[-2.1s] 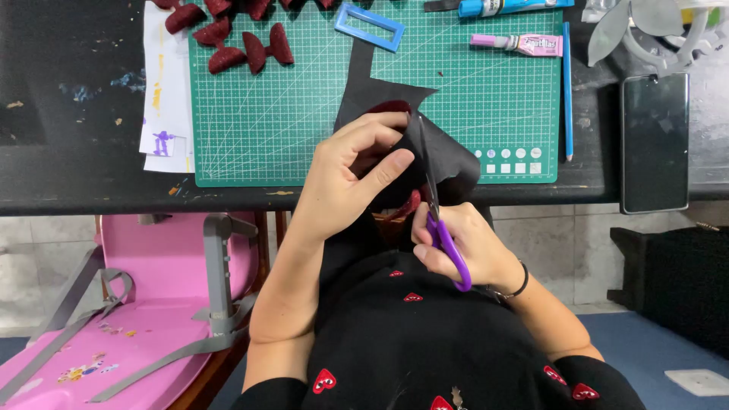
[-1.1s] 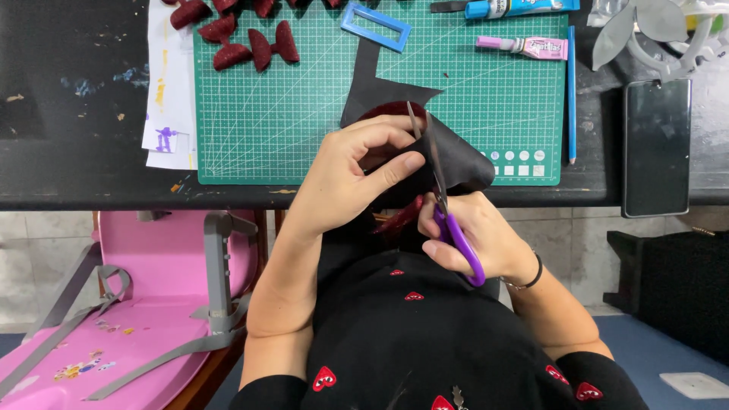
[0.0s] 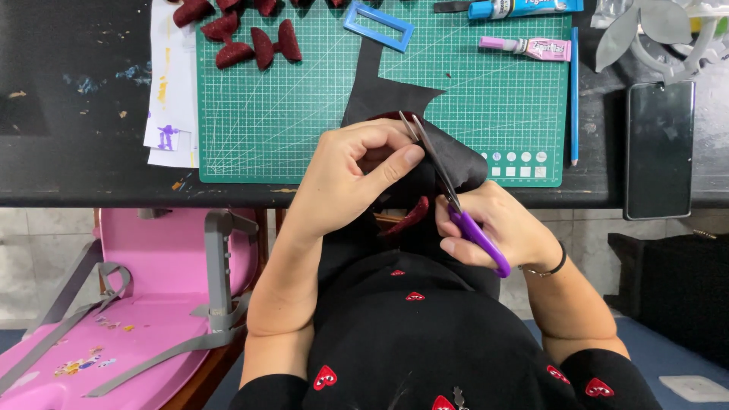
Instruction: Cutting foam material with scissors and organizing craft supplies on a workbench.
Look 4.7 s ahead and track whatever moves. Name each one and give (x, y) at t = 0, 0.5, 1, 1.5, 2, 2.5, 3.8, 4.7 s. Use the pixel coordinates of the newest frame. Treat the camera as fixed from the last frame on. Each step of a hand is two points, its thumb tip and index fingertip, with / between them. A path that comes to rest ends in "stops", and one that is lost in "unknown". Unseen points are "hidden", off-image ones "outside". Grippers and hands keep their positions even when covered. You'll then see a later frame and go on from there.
purple-handled scissors: (453, 202) (451, 200) (442, 202) (440, 200) (451, 199) (541, 227) (475, 160) outside
black foam cutout piece: (456, 157) (455, 157) (453, 158) (454, 158) (453, 159) (440, 181) (428, 175) (414, 116)
red glitter foam sheet with black backing: (393, 117) (392, 117) (389, 119) (389, 119) (391, 123) (393, 143) (393, 138) (426, 165)
left hand: (418, 150)/(417, 166) (420, 151)/(425, 160) (419, 150)/(422, 162) (417, 147)/(420, 161) (402, 134)/(408, 145) (401, 141)/(400, 150) (420, 124)/(406, 140) (353, 105)/(386, 46)
right hand: (439, 243)/(461, 241) (436, 241)/(458, 240) (417, 236)/(438, 245) (414, 238)/(432, 249) (434, 243)/(451, 239) (548, 287)/(557, 272) (464, 203)/(501, 202) (517, 58)/(575, 49)

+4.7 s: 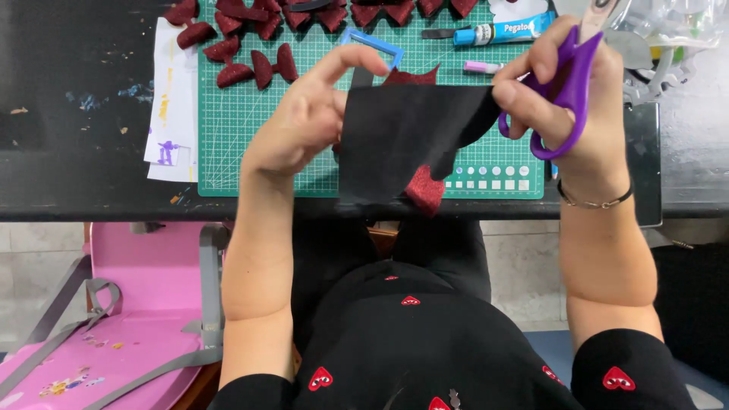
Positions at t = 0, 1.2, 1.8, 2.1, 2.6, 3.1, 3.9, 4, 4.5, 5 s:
purple-handled scissors: (590, 32) (469, 199) (461, 190) (462, 192) (464, 194) (467, 198) (469, 202) (469, 200) (466, 195) (463, 193)
black foam cutout piece: (404, 134) (399, 77) (402, 74) (404, 76) (407, 76) (410, 77) stops
left hand: (348, 125)/(379, 73) (431, 144)/(367, 143) (437, 146)/(366, 142) (440, 148)/(366, 142) (441, 149)/(366, 141) (446, 152)/(362, 146) (451, 146)/(363, 144) (454, 150)/(357, 148) (447, 155)/(370, 154) (441, 149)/(381, 141)
right hand: (495, 84)/(544, 78) (456, 260)/(451, 222) (448, 250)/(449, 219) (451, 254)/(450, 223) (454, 256)/(450, 223) (456, 255)/(454, 230) (449, 258)/(455, 234) (452, 258)/(453, 232) (448, 254)/(451, 228) (446, 253)/(449, 227)

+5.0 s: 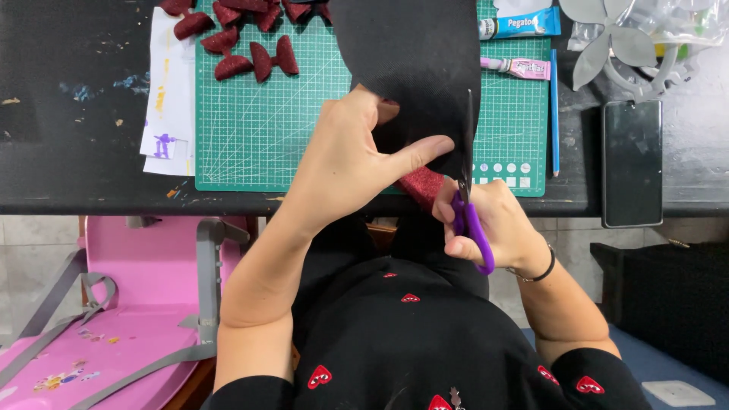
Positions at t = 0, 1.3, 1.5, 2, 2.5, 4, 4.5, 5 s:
purple-handled scissors: (467, 189) (467, 189) (469, 191) (474, 198) (471, 193) (463, 188) (460, 185) (464, 173)
black foam cutout piece: (419, 68) (435, 89) (437, 89) (441, 94) (454, 100) (462, 106) (468, 101) (454, 105)
left hand: (446, 143)/(385, 135) (448, 162)/(421, 115) (446, 160)/(419, 115) (444, 169)/(422, 113) (449, 171)/(444, 81) (447, 164)/(445, 74) (448, 146)/(437, 127) (450, 149)/(450, 137)
right hand: (450, 250)/(452, 223) (462, 252)/(458, 224) (463, 252)/(462, 225) (467, 256)/(477, 231) (472, 254)/(471, 225) (449, 244)/(462, 223) (434, 224)/(459, 211) (427, 216)/(436, 212)

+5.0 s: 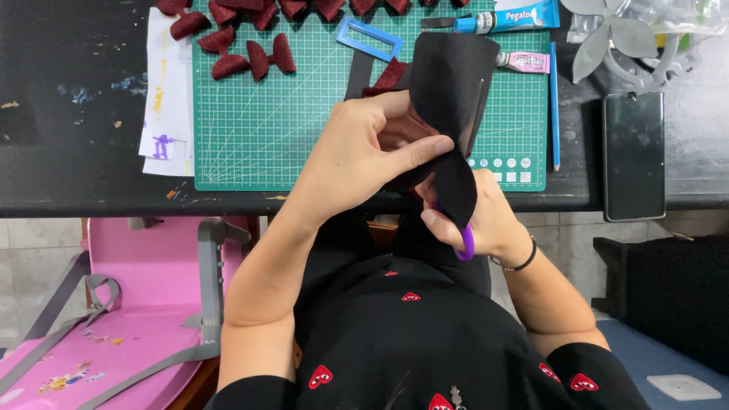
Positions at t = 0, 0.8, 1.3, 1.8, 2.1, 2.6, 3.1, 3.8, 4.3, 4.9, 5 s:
purple-handled scissors: (464, 169) (455, 162) (464, 154) (465, 154) (462, 152) (467, 145) stops
black foam cutout piece: (451, 100) (441, 94) (443, 99) (440, 103) (440, 93) (440, 98) (432, 94) (433, 97) (430, 98) stops
left hand: (448, 145)/(447, 132) (452, 133)/(424, 139) (456, 132)/(420, 158) (453, 138)/(440, 146) (461, 121)/(446, 125) (465, 107)/(444, 136) (464, 111)/(443, 119) (463, 111)/(459, 98) (456, 109)/(450, 107) (459, 111)/(452, 122) (456, 113)/(447, 119)
right hand: (426, 213)/(436, 208) (420, 206)/(427, 207) (427, 209)/(423, 163) (419, 198)/(431, 196) (416, 201)/(420, 197) (409, 195)/(422, 194) (418, 190)/(424, 196) (425, 186)/(425, 183) (434, 190)/(434, 191) (443, 189)/(448, 175) (442, 192)/(445, 178)

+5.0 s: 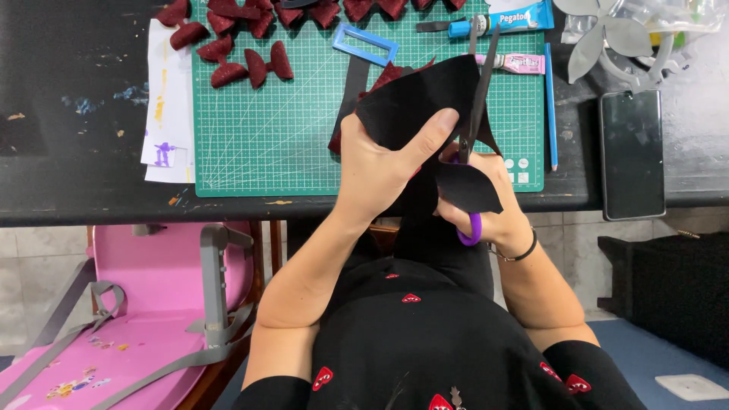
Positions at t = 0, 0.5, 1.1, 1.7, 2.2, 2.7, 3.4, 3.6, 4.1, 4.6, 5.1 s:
purple-handled scissors: (467, 143) (466, 146) (472, 146) (469, 146) (502, 128) (486, 165) (485, 168) (488, 170) (559, 137) (515, 133) (448, 108)
black foam cutout piece: (421, 105) (415, 110) (420, 116) (426, 118) (416, 114) (418, 128) (420, 130) (423, 130) (405, 179) (418, 190) (354, 97)
left hand: (450, 116)/(442, 121) (445, 115)/(422, 143) (451, 124)/(440, 143) (462, 120)/(452, 141) (452, 116)/(441, 139) (437, 144)/(416, 149) (439, 148)/(420, 154) (444, 149)/(424, 155) (416, 198)/(397, 201) (346, 138)/(394, 167) (349, 121)/(337, 99)
right hand: (440, 193)/(443, 180) (431, 188)/(436, 181) (437, 187)/(450, 187) (426, 186)/(444, 188) (456, 166)/(466, 173) (465, 226)/(476, 200) (458, 226)/(478, 205) (462, 226)/(480, 207) (498, 173)/(516, 179) (447, 182)/(482, 180) (402, 158)/(431, 149)

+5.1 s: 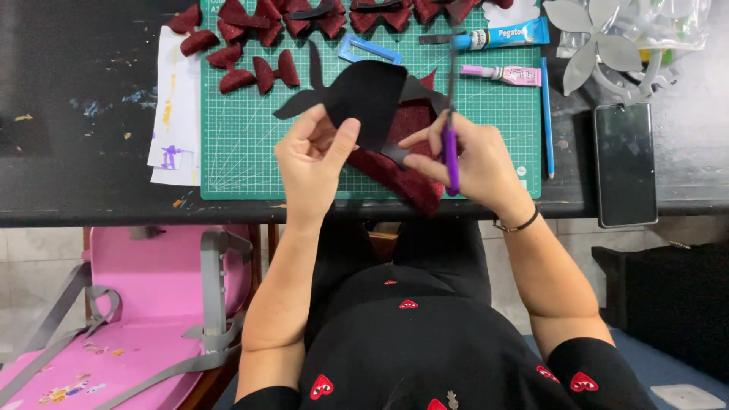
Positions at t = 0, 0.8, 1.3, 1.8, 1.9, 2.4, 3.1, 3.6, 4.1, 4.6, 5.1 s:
purple-handled scissors: (450, 114) (550, 126) (511, 119) (469, 176) (443, 194) (430, 190) (431, 188) (433, 187) (437, 184) stops
black foam cutout piece: (360, 102) (380, 107) (423, 113) (413, 102) (416, 102) (426, 102) (427, 101) (433, 102) (433, 103) (427, 103) (431, 112)
pointed black foam scrap: (395, 153) (528, 104) (462, 148) (466, 142) (469, 149) stops
left hand: (354, 125)/(343, 103) (380, 133)/(363, 109) (411, 144)/(395, 120) (406, 146)/(375, 110) (409, 146)/(375, 109) (417, 150)/(377, 108) (420, 149)/(376, 109) (426, 152)/(383, 109) (431, 153)/(392, 114) (426, 148)/(399, 107) (429, 155)/(409, 166)
right hand: (406, 161)/(434, 153) (545, 107)/(556, 111) (440, 156)/(470, 153) (446, 237)/(439, 204) (424, 253)/(424, 222) (405, 244)/(411, 206) (404, 240)/(414, 211) (407, 243)/(414, 211) (411, 231)/(418, 216) (409, 239)/(424, 222) (416, 236)/(425, 218)

